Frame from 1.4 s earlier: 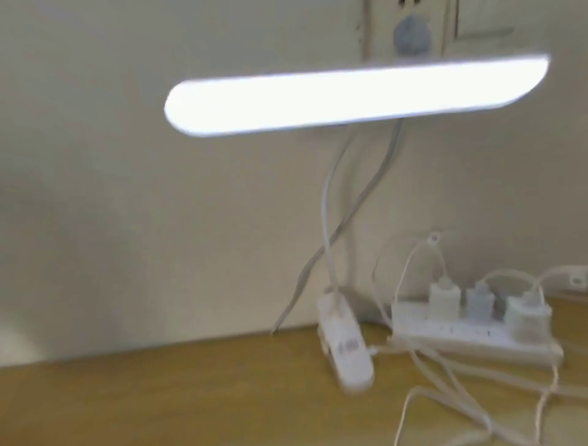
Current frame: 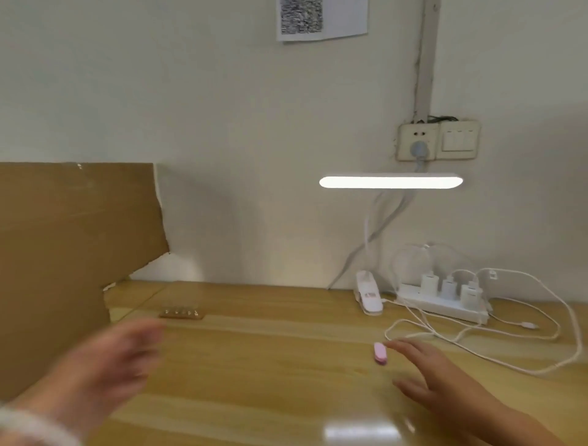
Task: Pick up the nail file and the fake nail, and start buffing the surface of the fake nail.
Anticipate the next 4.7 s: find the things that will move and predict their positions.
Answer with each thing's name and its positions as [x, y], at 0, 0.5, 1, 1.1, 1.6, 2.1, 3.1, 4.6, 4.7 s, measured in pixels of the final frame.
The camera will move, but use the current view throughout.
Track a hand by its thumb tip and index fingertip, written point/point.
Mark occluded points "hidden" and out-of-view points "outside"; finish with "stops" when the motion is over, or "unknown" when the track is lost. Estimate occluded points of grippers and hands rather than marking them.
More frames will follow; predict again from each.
pink and purple nail buffer: [380, 352] [400, 345] [422, 338] [426, 336] [436, 319] [438, 379] [435, 368] [424, 359] [428, 343]
cardboard strip with mounted fake nails: [181, 315] [181, 315] [186, 315] [187, 315] [355, 388] [432, 439] [435, 434] stops
small fake nail on metal stand: hidden hidden hidden hidden [341, 361] [424, 414] [414, 382] [409, 380] [406, 377]

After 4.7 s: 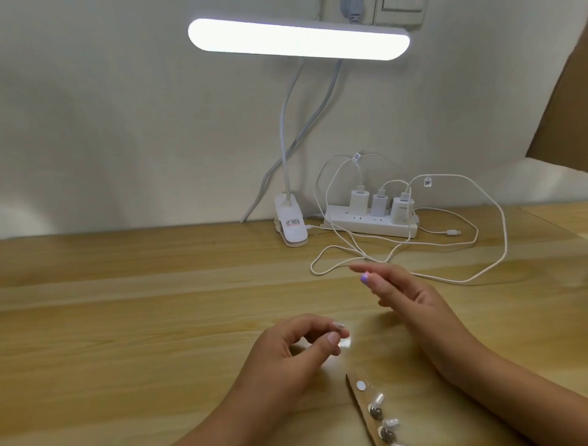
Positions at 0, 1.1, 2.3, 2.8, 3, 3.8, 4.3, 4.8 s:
pink and purple nail buffer: [366, 278] [344, 314] [345, 320] [344, 324] [343, 322] [348, 320] stops
left hand: [343, 334]/[353, 331] [341, 328]/[348, 326] [350, 337]/[354, 341] [351, 340]/[353, 346] [350, 337]/[351, 344] [346, 333]/[346, 340] stops
right hand: [366, 281]/[350, 261] [361, 323]/[345, 305] [354, 328]/[345, 317] [346, 332]/[342, 322] [346, 331]/[343, 322] [355, 318]/[345, 316] stops

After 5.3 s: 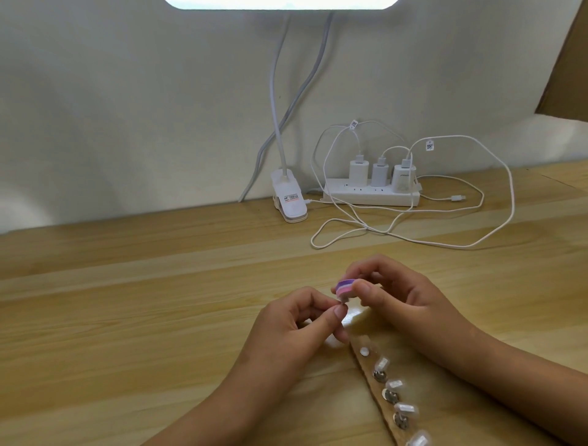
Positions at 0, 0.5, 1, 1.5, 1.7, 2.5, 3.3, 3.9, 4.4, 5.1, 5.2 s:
right hand: [357, 286]/[344, 282] [361, 281]/[344, 279] [360, 285]/[342, 282] [355, 287]/[341, 285] [358, 288]/[343, 284] [351, 308]/[347, 284] [358, 295]/[342, 287] [351, 298]/[341, 287] [350, 299]/[341, 285] [359, 298]/[348, 287] [359, 300]/[350, 288]

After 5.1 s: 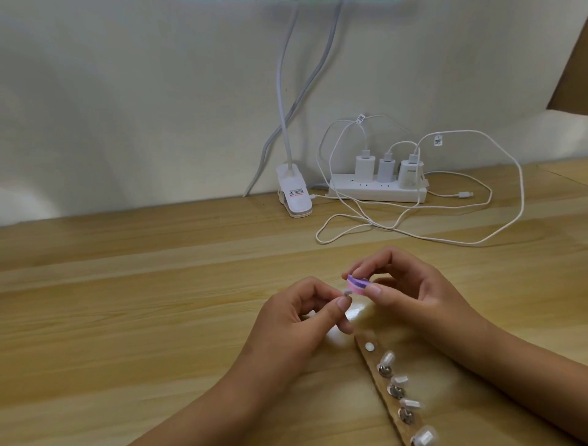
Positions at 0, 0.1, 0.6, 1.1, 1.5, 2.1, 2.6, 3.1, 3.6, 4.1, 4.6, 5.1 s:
right hand: [366, 292]/[355, 282] [366, 294]/[356, 283] [360, 295]/[349, 273] [358, 291]/[348, 278] [359, 288]/[350, 279] [370, 278]/[354, 278] [369, 277]/[349, 280] [367, 278]/[345, 277] [357, 280]/[345, 276] [355, 282]/[348, 282] [366, 272]/[347, 269] [361, 276]/[342, 279]

